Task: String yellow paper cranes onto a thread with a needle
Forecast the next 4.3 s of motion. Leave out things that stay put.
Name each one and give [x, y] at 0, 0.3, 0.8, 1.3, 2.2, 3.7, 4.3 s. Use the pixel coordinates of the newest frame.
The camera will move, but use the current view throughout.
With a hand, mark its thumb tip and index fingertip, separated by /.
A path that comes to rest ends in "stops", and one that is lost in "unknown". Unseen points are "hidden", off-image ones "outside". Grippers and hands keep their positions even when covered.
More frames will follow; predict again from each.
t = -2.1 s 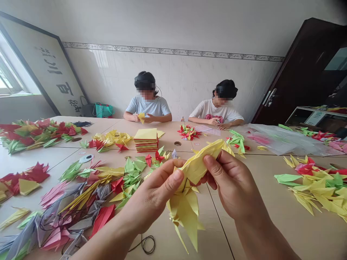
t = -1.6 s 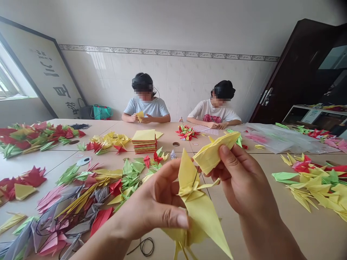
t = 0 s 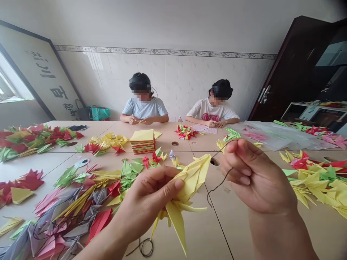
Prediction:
bunch of yellow paper cranes on a thread: [185, 188] [181, 187] [188, 180] [185, 172] [205, 166] [186, 170] [189, 171]
left hand: [186, 179]/[184, 192] [181, 176]/[181, 185] [175, 168]/[179, 163] [185, 177]/[176, 162] [186, 183]/[187, 184] [181, 175]/[175, 177] [180, 177]/[170, 181]
right hand: [238, 139]/[230, 151] [226, 140]/[218, 136] [193, 156]/[192, 165] [188, 173]/[181, 176] [209, 160]/[199, 155] [188, 175]/[186, 162] [224, 149]/[220, 159]

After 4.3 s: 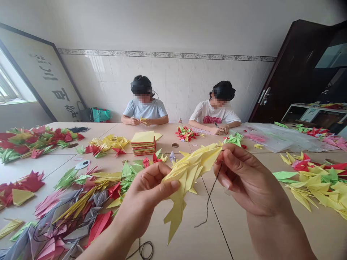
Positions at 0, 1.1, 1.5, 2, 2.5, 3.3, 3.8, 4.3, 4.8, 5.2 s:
bunch of yellow paper cranes on a thread: [189, 173] [192, 175] [189, 179] [184, 178] [202, 168] [216, 154] [216, 158] [206, 171] [207, 165] [208, 165]
left hand: [180, 179]/[170, 183] [183, 184]/[174, 185] [187, 188]/[179, 188] [188, 184]/[172, 176] [179, 183]/[192, 165] [207, 204]/[199, 180] [173, 168]/[171, 154] [182, 173]/[191, 184] [195, 197]/[195, 173] [191, 184]/[191, 180]
right hand: [223, 151]/[220, 162] [221, 152]/[214, 144] [209, 156]/[209, 162] [180, 185]/[178, 184] [212, 150]/[209, 164] [230, 140]/[223, 144] [230, 148]/[221, 158] [206, 169]/[198, 154] [211, 160]/[196, 154] [208, 164]/[195, 160]

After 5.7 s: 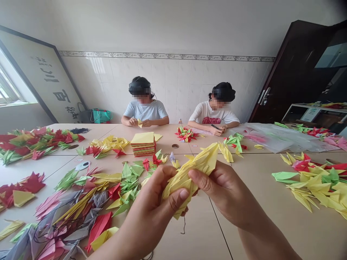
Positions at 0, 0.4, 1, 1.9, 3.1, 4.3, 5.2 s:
bunch of yellow paper cranes on a thread: [190, 176] [182, 182] [164, 185] [178, 203] [176, 203] [176, 202] [185, 187]
left hand: [186, 188]/[182, 184] [187, 192]/[184, 161] [167, 162]/[168, 158] [183, 182]/[182, 192] [182, 182]/[183, 189] [184, 183]/[187, 164] [184, 194]/[183, 156]
right hand: [190, 173]/[188, 184] [179, 183]/[174, 180] [168, 198]/[161, 173] [224, 137]/[223, 147] [216, 146]/[224, 138] [197, 171]/[201, 179] [196, 193]/[192, 163]

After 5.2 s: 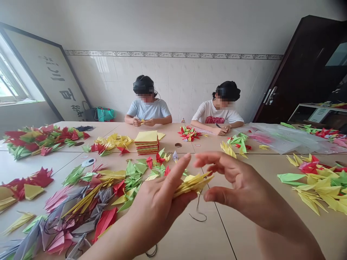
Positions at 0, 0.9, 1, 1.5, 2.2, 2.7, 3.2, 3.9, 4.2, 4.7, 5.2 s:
bunch of yellow paper cranes on a thread: [191, 185] [186, 191] [177, 189] [183, 160] [175, 162] [175, 164] [173, 164] [174, 168] [187, 167] [191, 155] [244, 138]
left hand: [190, 192]/[189, 154] [191, 214]/[155, 171] [185, 215]/[142, 160] [177, 182]/[166, 146] [172, 169]/[164, 144] [174, 170]/[161, 143] [181, 174]/[161, 141] [185, 183]/[144, 140] [176, 171]/[169, 148] [186, 171]/[178, 167] [185, 174]/[181, 159]
right hand: [203, 191]/[198, 162] [187, 198]/[192, 192] [187, 190]/[193, 185] [198, 158]/[195, 155] [190, 158]/[188, 156] [189, 159]/[185, 158] [191, 155]/[181, 154] [189, 157]/[182, 160] [200, 157]/[201, 155] [184, 160]/[182, 154] [244, 134]/[242, 132]

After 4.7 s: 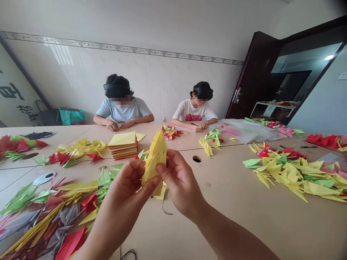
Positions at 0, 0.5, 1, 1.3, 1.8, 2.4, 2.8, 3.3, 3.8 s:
bunch of yellow paper cranes on a thread: [156, 159] [215, 134] [205, 146] [204, 146] [206, 150] stops
folded yellow paper crane: hidden [173, 183] [173, 183] [173, 183] [173, 183] [173, 183] [183, 189] [186, 231] [187, 214]
folded yellow paper crane: hidden hidden hidden [140, 195] [140, 195] [140, 195] [140, 195] [152, 213] [168, 226]
left hand: [159, 174]/[151, 171] [159, 178]/[155, 162] [160, 188]/[159, 167] [172, 198]/[177, 183] [184, 241]/[188, 233] [147, 215]/[150, 197] [159, 245]/[158, 234] [154, 214]/[153, 197] [142, 208]/[149, 187]
right hand: [156, 164]/[155, 157] [215, 131]/[214, 128] [192, 144]/[193, 141] [192, 145]/[192, 142] [183, 176]/[181, 167] [174, 197]/[170, 193] [186, 186]/[184, 186] [193, 222]/[189, 235] [190, 196]/[186, 201]

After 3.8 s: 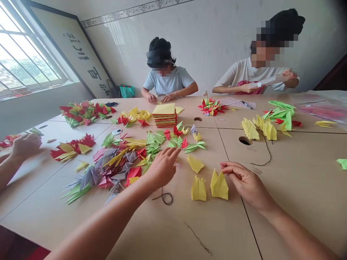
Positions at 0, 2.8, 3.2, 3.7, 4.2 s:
folded yellow paper crane: hidden [190, 184] [194, 198] [208, 206] [208, 206]
length of black thread: [166, 198] [268, 178] [266, 183] [218, 213] [194, 175]
left hand: [177, 166]/[184, 152] [197, 191]/[196, 198] [196, 204]/[184, 207] [204, 207]/[206, 187] [191, 182]/[193, 190]
right hand: [228, 172]/[221, 174] outside/[340, 129] outside [230, 191]/[224, 179] [202, 168]/[201, 163]

